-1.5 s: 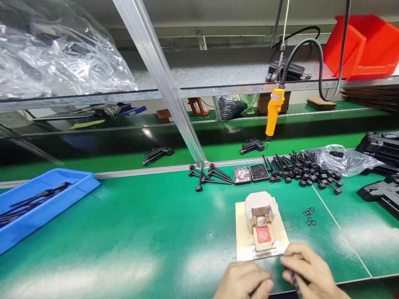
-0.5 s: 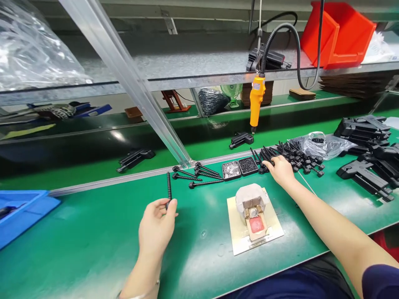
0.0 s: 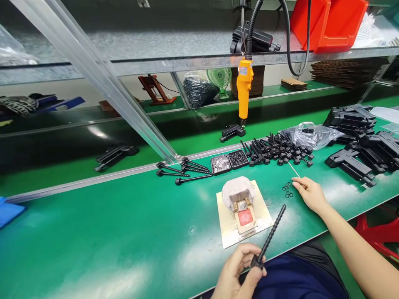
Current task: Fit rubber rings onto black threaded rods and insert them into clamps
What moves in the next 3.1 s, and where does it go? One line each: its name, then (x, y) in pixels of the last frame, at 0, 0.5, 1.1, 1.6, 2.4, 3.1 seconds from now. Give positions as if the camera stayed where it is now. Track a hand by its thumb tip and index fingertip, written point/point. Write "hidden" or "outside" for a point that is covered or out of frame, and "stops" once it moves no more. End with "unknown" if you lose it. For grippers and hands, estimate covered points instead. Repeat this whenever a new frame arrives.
black threaded rod with knob: (269, 238) (270, 234) (274, 234) (277, 238) (284, 248) (277, 238)
small black rubber ring: hidden (287, 196) (288, 208) (293, 214) (305, 229) (294, 218)
left hand: (258, 269)/(260, 257) (258, 260)/(260, 251) (259, 262)/(266, 246) (259, 268)/(265, 249) (257, 280)/(267, 260) (258, 268)/(266, 250)
right hand: (291, 182)/(292, 182) (289, 195)/(288, 196) (289, 213)/(285, 207) (293, 216)/(290, 215) (303, 245)/(298, 232) (296, 219)/(293, 221)

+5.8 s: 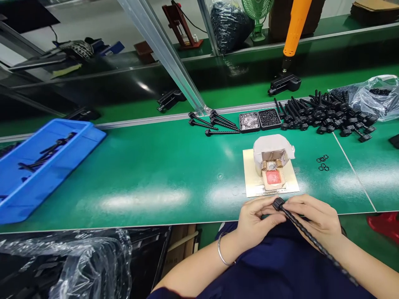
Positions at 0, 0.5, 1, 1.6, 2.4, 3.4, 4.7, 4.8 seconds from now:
black threaded rod with knob: (312, 238) (290, 251) (285, 258) (283, 237) (334, 112) (318, 127) stops
black threaded rod with knob: (222, 132) (222, 132) (222, 132) (222, 132) (222, 132) (188, 138) (286, 215) (287, 216)
left hand: (285, 220)/(282, 198) (274, 215)/(282, 204) (278, 227)/(287, 214) (276, 218)/(287, 206) (253, 200)/(254, 210) (187, 155)/(192, 159) (263, 215)/(262, 224) (265, 214)/(262, 224)
right hand: (290, 209)/(281, 211) (283, 217)/(280, 206) (281, 223)/(276, 211) (292, 218)/(276, 211) (326, 108)/(334, 118) (328, 153)/(328, 157) (311, 219)/(316, 213) (312, 220)/(314, 213)

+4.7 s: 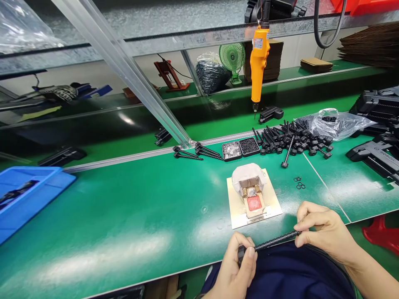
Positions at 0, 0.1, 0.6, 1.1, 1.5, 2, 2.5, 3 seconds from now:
black threaded rod with knob: (271, 243) (271, 244) (284, 257) (296, 263) (295, 268) (262, 285) outside outside
small black rubber ring: (297, 233) (298, 234) (287, 257) hidden hidden hidden hidden hidden
left hand: (248, 247)/(249, 258) (249, 245)/(249, 258) (256, 255)/(256, 262) (260, 262)/(266, 261) (266, 250)/(258, 238) (252, 248)/(262, 238) (263, 264)/(271, 252) (266, 264)/(274, 252)
right hand: (290, 242)/(294, 235) (291, 243)/(292, 236) (285, 267)/(283, 258) (267, 270)/(268, 273) (271, 251)/(266, 247) (265, 253)/(258, 238) (270, 259)/(258, 248) (281, 260)/(261, 255)

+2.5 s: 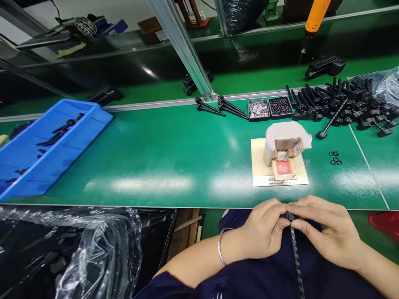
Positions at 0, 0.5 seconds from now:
right hand: (294, 220)/(286, 208) (304, 222)/(290, 215)

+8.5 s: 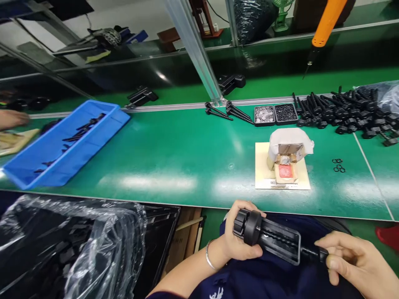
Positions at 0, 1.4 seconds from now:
black threaded rod with knob: (302, 250) (289, 233)
black plastic clamp: (265, 234) (266, 224)
left hand: (260, 258)/(254, 213) (264, 235)/(255, 208)
right hand: (323, 253)/(314, 248) (310, 244)/(304, 224)

